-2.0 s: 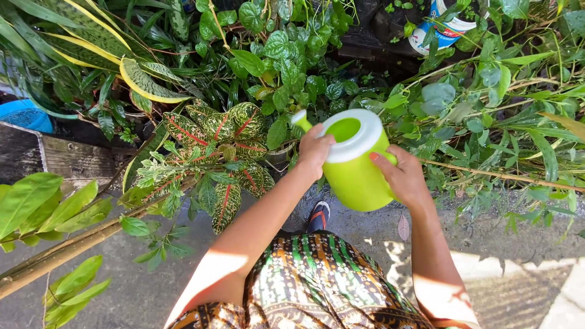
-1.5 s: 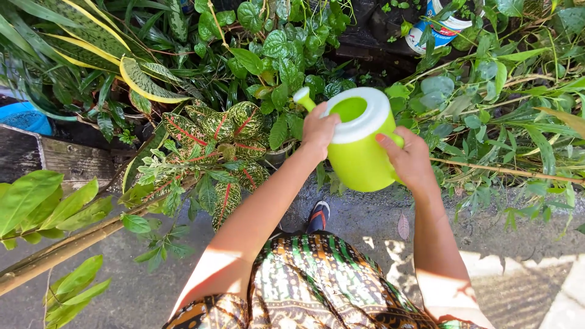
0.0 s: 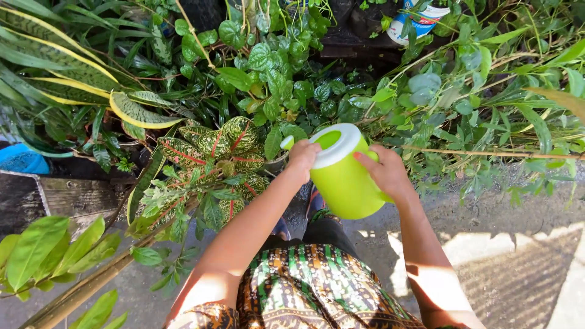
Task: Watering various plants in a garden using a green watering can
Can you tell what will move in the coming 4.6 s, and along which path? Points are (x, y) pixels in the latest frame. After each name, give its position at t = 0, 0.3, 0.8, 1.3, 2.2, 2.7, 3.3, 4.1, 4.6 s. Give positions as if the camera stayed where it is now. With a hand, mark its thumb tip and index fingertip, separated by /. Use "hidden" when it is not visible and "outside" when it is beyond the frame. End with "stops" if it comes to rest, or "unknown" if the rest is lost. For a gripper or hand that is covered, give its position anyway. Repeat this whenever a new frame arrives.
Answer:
green watering can: (347, 174) (377, 104) (404, 119) (440, 35) (471, 54) (487, 50) (465, 78) (455, 85) (528, 17)
left hand: (325, 154)/(319, 148) (352, 84)/(335, 68) (384, 96)/(373, 93) outside (451, 25)/(446, 19) (477, 15)/(470, 11) (438, 56)/(427, 51) (457, 70)/(430, 59) outside
right hand: (356, 156)/(366, 165) (395, 100)/(409, 116) (420, 95)/(426, 106) (473, 12)/(475, 31) (495, 33)/(498, 50) (511, 41)/(511, 56) (484, 67)/(491, 77) (463, 88)/(468, 100) (563, 4)/(558, 20)

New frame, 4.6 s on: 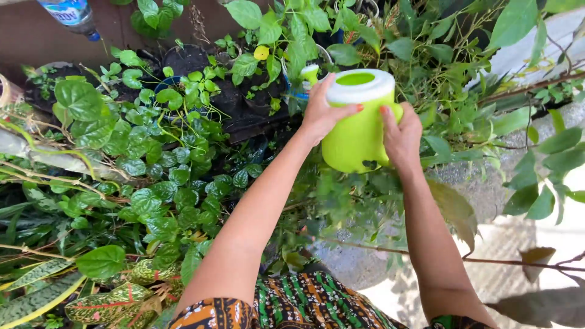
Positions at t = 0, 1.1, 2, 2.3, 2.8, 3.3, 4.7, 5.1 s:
green watering can: (358, 122) (383, 127) (374, 83) (358, 87) (307, 80) (285, 109) (201, 84) (224, 106)
left hand: (363, 109)/(334, 74) (388, 99)/(352, 86) (376, 58)/(333, 48) (355, 65)/(315, 55) (296, 57)/(262, 52) (266, 91)/(240, 88) (176, 73)/(151, 73) (196, 98)/(178, 100)
right hand: (380, 107)/(384, 117) (399, 101)/(400, 107) (388, 53)/(391, 61) (374, 59)/(377, 65) (313, 47)/(319, 54) (285, 75)/(294, 85) (196, 54)/(206, 60) (206, 75)/(217, 80)

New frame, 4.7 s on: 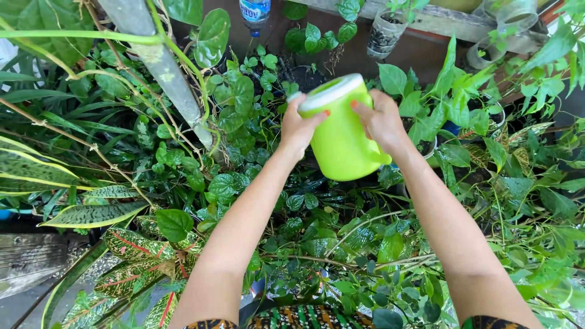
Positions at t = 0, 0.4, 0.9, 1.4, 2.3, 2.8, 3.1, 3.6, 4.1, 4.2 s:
green watering can: (343, 128) (347, 153) (336, 136) (323, 135) (422, 167) (501, 225) (551, 222) (579, 232) outside outside
left hand: (331, 112)/(307, 98) (331, 136)/(309, 126) (324, 120)/(303, 105) (310, 123)/(285, 109) (422, 152)/(392, 122) (504, 208)/(464, 176) (554, 210)/(520, 169) outside/(547, 182) outside/(556, 210) outside/(574, 199)
right hand: (354, 103)/(359, 111) (349, 122)/(355, 130) (352, 113)/(356, 120) (331, 113)/(339, 119) (446, 149)/(454, 159) (528, 195)/(532, 202) outside outside outside outside

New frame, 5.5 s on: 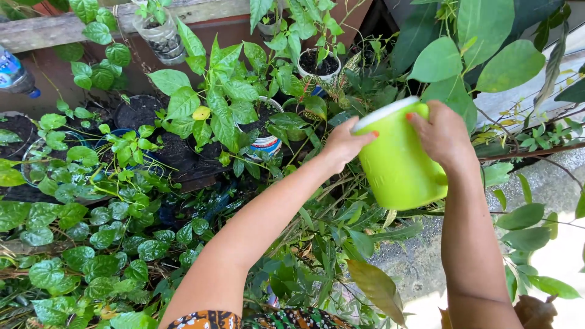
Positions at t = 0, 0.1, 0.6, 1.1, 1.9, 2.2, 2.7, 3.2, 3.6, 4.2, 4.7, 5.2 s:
green watering can: (399, 154) (396, 157) (335, 142) (276, 130) (149, 144) (173, 194) (41, 194) outside (49, 203) (64, 164) (57, 150) (84, 140)
left hand: (380, 137)/(361, 121) (375, 138)/(357, 126) (315, 120)/(293, 102) (248, 112)/(229, 93) (110, 142)/(85, 115) (132, 184)/(123, 171) outside outside outside (8, 169)/outside (0, 164)/outside (43, 146)/(23, 128)
right hand: (411, 118)/(422, 124) (405, 121)/(417, 126) (348, 107)/(353, 111) (292, 93)/(298, 99) (166, 112)/(180, 117) (148, 152)/(162, 155) (38, 154)/(57, 159) outside/(7, 160) (29, 159)/(39, 161) (58, 119)/(75, 123) (38, 119)/(58, 116) (68, 103)/(86, 105)

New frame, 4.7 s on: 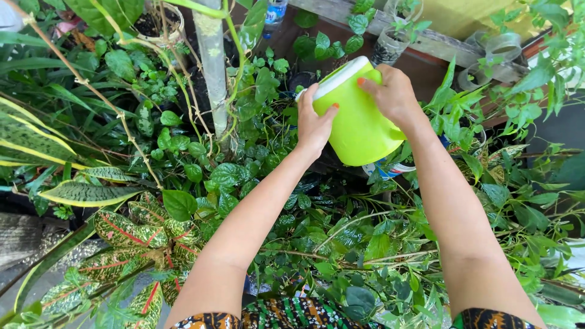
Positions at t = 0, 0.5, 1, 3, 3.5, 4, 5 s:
green watering can: (357, 112) (380, 116) (411, 162) outside (527, 119) (444, 94) (450, 108)
left hand: (335, 105)/(316, 85) (364, 107)/(346, 85) (393, 155)/(377, 133) (512, 148)/(520, 107) (460, 118)/(461, 86) (380, 99)/(382, 71) (392, 114)/(391, 90)
right hand: (357, 84)/(364, 87) (391, 86)/(398, 93) (419, 130)/(427, 135) unknown

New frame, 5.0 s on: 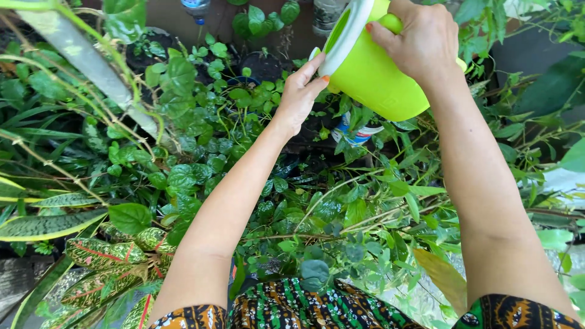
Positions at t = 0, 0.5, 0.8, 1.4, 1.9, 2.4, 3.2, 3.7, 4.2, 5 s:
green watering can: (382, 59) (456, 87) (501, 98) (559, 108) (505, 127) (421, 152) (308, 176) (265, 180) (233, 195) (191, 208)
left hand: (327, 79)/(323, 53) (396, 108)/(395, 76) (435, 120)/(436, 86) (485, 132)/(487, 97) (458, 128)/(450, 104) (379, 159)/(365, 135) (264, 183)/(258, 162) (222, 193)/(216, 175) (191, 210)/(188, 188) (146, 224)/(139, 205)
right hand: (375, 26)/(382, 9) (454, 49)/(477, 50) (503, 63)/(517, 59) (534, 87)/(567, 97) (515, 102)/(547, 117) (416, 123)/(418, 109) (299, 153)/(311, 156) (251, 166)/(257, 167) (218, 169)/(232, 175) (183, 185)/(196, 184)

